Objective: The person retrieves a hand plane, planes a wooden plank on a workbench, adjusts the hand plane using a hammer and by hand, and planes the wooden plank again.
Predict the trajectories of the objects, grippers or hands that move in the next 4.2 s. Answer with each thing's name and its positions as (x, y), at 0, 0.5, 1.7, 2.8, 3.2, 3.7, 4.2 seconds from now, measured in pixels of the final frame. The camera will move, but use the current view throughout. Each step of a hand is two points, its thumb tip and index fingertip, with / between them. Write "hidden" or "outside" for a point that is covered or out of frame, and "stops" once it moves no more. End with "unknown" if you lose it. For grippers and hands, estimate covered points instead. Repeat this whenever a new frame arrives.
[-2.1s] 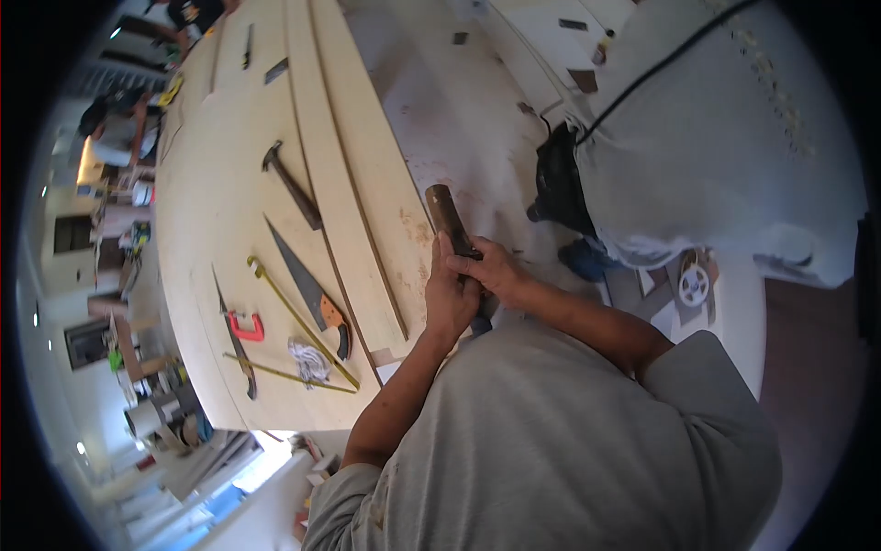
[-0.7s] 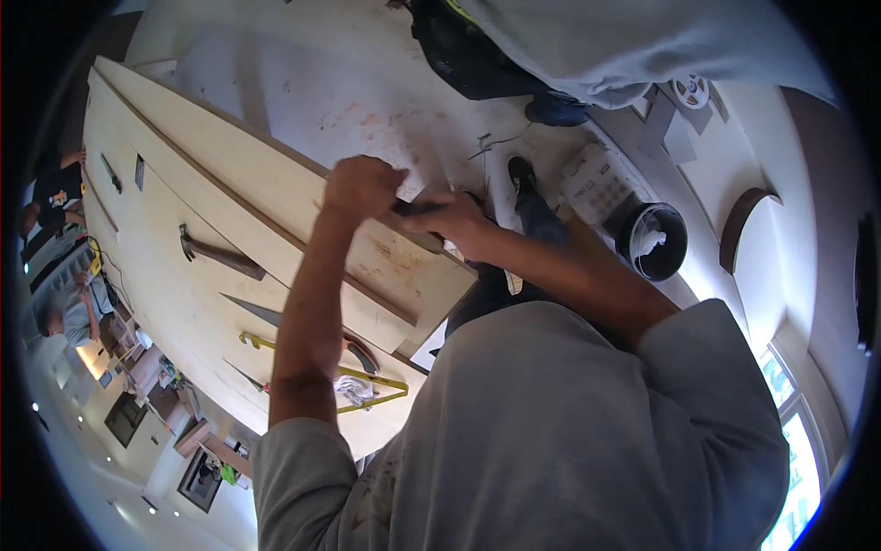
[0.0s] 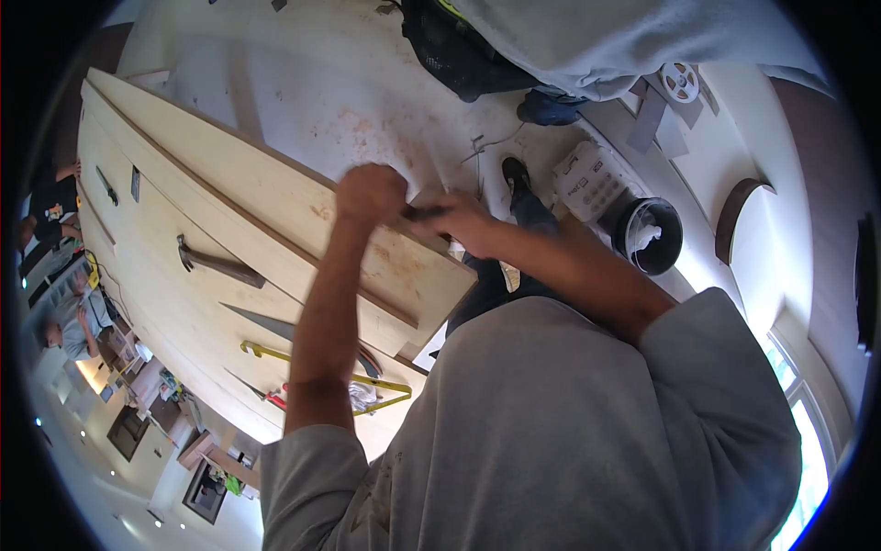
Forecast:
wooden hand plane: (410, 218) (320, 174) (409, 223) (321, 172) (387, 207) (406, 212) (262, 125)
left hand: (397, 194)/(390, 196) (315, 148)/(311, 150) (406, 196)/(399, 202) (320, 142)/(314, 147) (370, 180)/(368, 181) (378, 175)/(374, 180) (232, 103)/(227, 118)
right hand: (418, 232)/(415, 218) (327, 189)/(336, 181) (426, 245)/(427, 226) (333, 188)/(343, 182) (384, 216)/(396, 211) (394, 217)/(403, 205) (275, 108)/(284, 114)

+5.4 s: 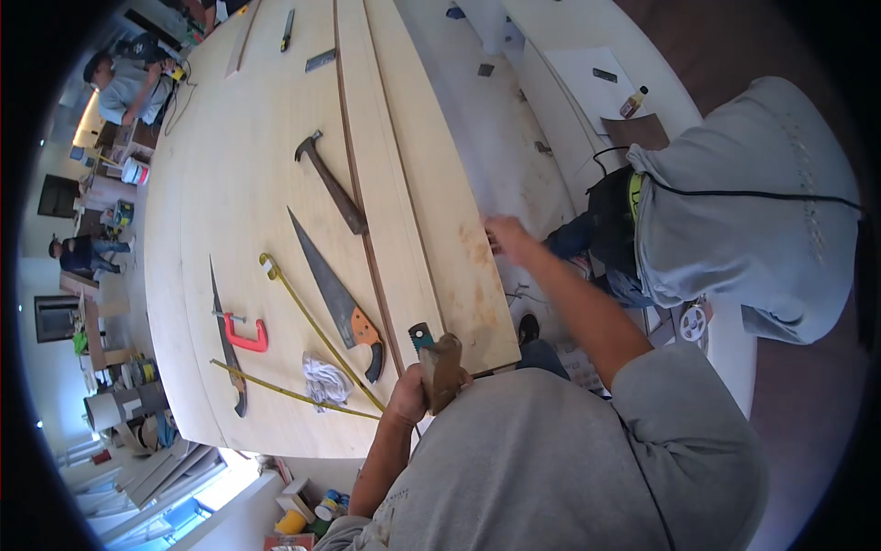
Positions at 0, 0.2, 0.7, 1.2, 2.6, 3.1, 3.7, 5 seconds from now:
wooden hand plane: (439, 369) (433, 364) (458, 377) (413, 402) (427, 390) (436, 426) (438, 419) (372, 388)
long narrow wooden plank: (381, 172) (381, 172) (381, 172) (378, 146) (375, 118) (389, 119) (391, 135) (445, 171)
long wide plywood board: (427, 165) (427, 165) (427, 165) (427, 165) (419, 120) stops
left hand: (428, 364)/(459, 372) (423, 359)/(457, 365) (408, 382)/(479, 362) (440, 405)/(429, 396) (461, 405)/(448, 387) (380, 426)/(429, 416) (426, 406)/(434, 399) (361, 451)/(353, 364)
right hand: (477, 222)/(472, 228) (475, 270)/(481, 256) (481, 312)/(485, 296) (418, 314)/(433, 311) (438, 309)/(445, 292) (450, 308)/(459, 292) (440, 321)/(447, 306) (481, 376)/(464, 322)

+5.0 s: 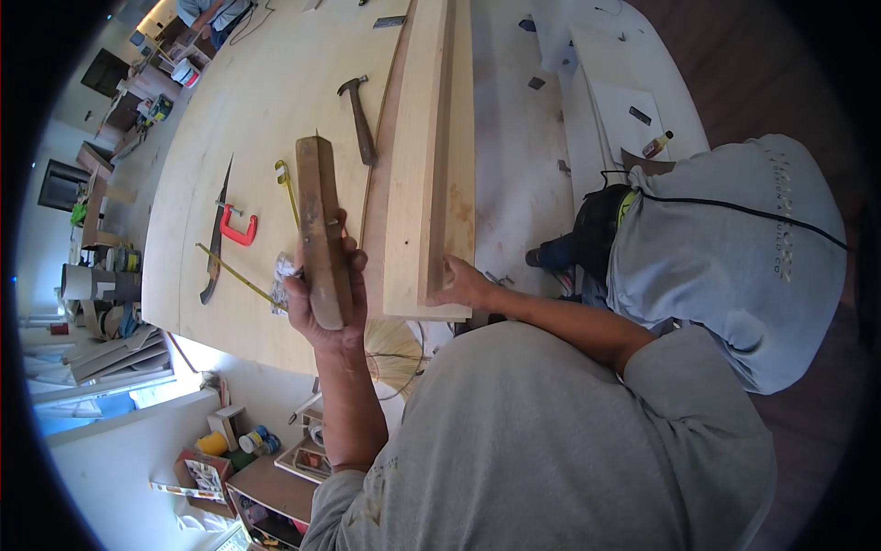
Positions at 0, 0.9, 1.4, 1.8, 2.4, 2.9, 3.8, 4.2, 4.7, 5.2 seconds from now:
wooden hand plane: (324, 231) (344, 233) (415, 219) (423, 194) (441, 43) (437, 150) (446, 111) (426, 188) (418, 226) (407, 219)
long narrow wooden plank: (443, 96) (430, 106) (420, 78) (441, 45) (451, 49) (459, 50) (470, 43) (451, 59) (430, 58) (434, 46)
left hand: (290, 275)/(318, 215) (329, 257)/(344, 222) (426, 243)/(403, 218) (434, 214)/(411, 190) (451, 50)/(432, 45) (445, 169)/(429, 148) (456, 129)/(436, 114) (438, 210)/(417, 188) (431, 253)/(410, 223) (422, 244)/(399, 223)
right hand: (427, 305)/(430, 258) (436, 257)/(445, 249) (418, 292)/(455, 256) (416, 302)/(446, 255) (416, 299)/(452, 265) (422, 296)/(457, 261) (418, 289)/(428, 289) (444, 258)/(458, 256) (451, 134)/(475, 143) (423, 123)/(432, 129)

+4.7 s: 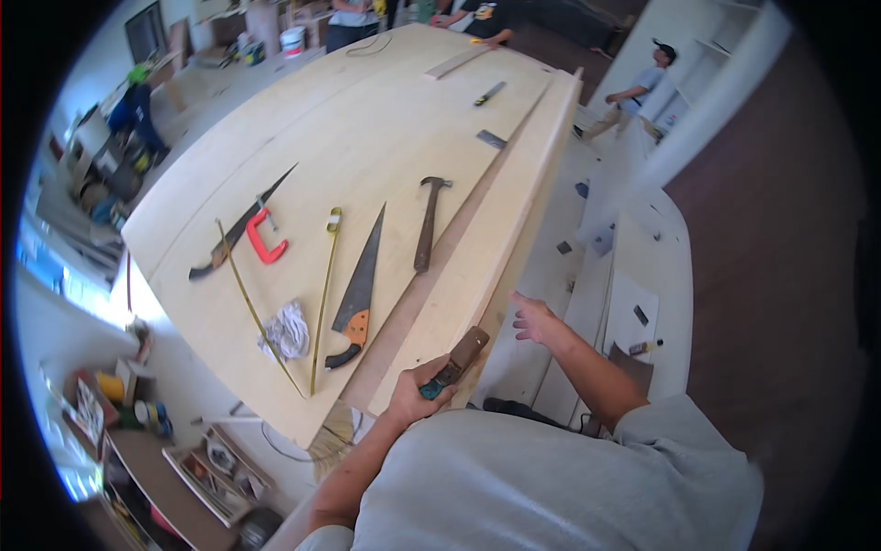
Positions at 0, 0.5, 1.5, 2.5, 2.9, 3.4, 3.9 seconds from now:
wooden hand plane: (454, 364) (449, 354) (454, 355) (539, 180) (548, 151) (565, 110) (579, 85)
long narrow wooden plank: (524, 214) (524, 195) (528, 195) (493, 191) stops
left hand: (456, 392)/(447, 357) (454, 383)/(440, 353) (457, 384)/(444, 354) (545, 193)/(532, 178) (553, 160)/(542, 149) (569, 114)/(559, 109) (584, 88)/(574, 84)
right hand: (508, 291)/(516, 303) (486, 266)/(487, 271) (485, 267)/(480, 283) (575, 216)/(564, 234) (584, 195)/(578, 209) (610, 183)/(606, 194) (609, 136)/(608, 142)

